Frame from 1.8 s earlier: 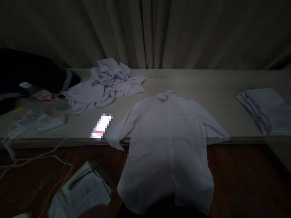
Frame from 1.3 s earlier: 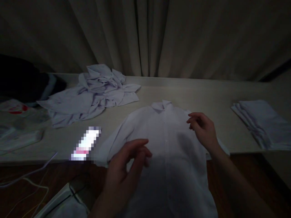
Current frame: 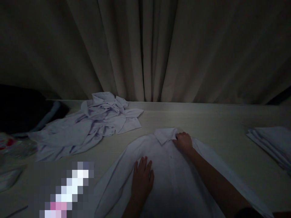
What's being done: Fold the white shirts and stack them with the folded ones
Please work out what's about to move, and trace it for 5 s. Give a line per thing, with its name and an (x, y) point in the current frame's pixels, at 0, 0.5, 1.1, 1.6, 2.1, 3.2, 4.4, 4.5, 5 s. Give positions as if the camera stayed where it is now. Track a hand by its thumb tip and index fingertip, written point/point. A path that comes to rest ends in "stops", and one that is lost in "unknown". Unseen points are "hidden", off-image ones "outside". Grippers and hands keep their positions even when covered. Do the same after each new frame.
white collared button-up shirt: (170, 179) (170, 177) (167, 172) (168, 163) (167, 165) (164, 158) (165, 164) stops
left hand: (150, 171)/(151, 162) (150, 171)/(151, 161) (162, 147)/(160, 138) (157, 127)/(153, 129) (150, 128)/(148, 130) (157, 136)/(153, 130) (157, 137)/(150, 129) (157, 137)/(150, 129) unknown
right hand: (174, 140)/(177, 139) (171, 141)/(177, 138) (168, 146)/(170, 137) (172, 126)/(175, 127) (175, 130)/(174, 130) (166, 132)/(168, 127) (165, 135)/(172, 127) stops

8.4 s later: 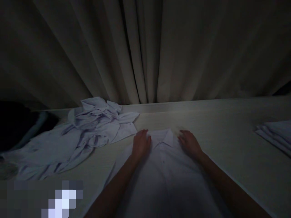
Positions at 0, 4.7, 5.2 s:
left hand: (150, 137)/(148, 131) outside unknown

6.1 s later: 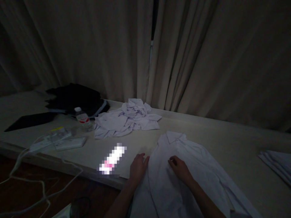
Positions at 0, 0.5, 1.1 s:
white collared button-up shirt: (182, 180) (173, 165) (171, 165)
left hand: (148, 157)/(146, 155) (145, 155)/(145, 158) (141, 152)/(140, 155)
right hand: (169, 160)/(169, 161) (162, 137)/(163, 140) (159, 135)/(160, 135)

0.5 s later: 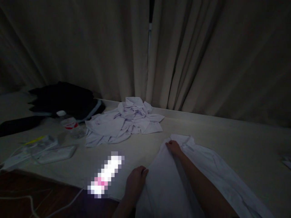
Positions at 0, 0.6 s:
left hand: (147, 170)/(147, 172) (141, 166)/(141, 168)
right hand: (166, 143)/(167, 146) (163, 140)/(163, 139)

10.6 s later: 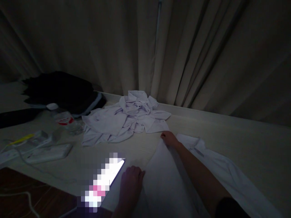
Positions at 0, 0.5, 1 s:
white collared button-up shirt: (186, 185) (195, 193) (195, 193)
left hand: (142, 171)/(141, 175) (163, 193)/(164, 175) (231, 213)/(222, 188)
right hand: (162, 136)/(161, 138) (181, 149)/(180, 142) outside

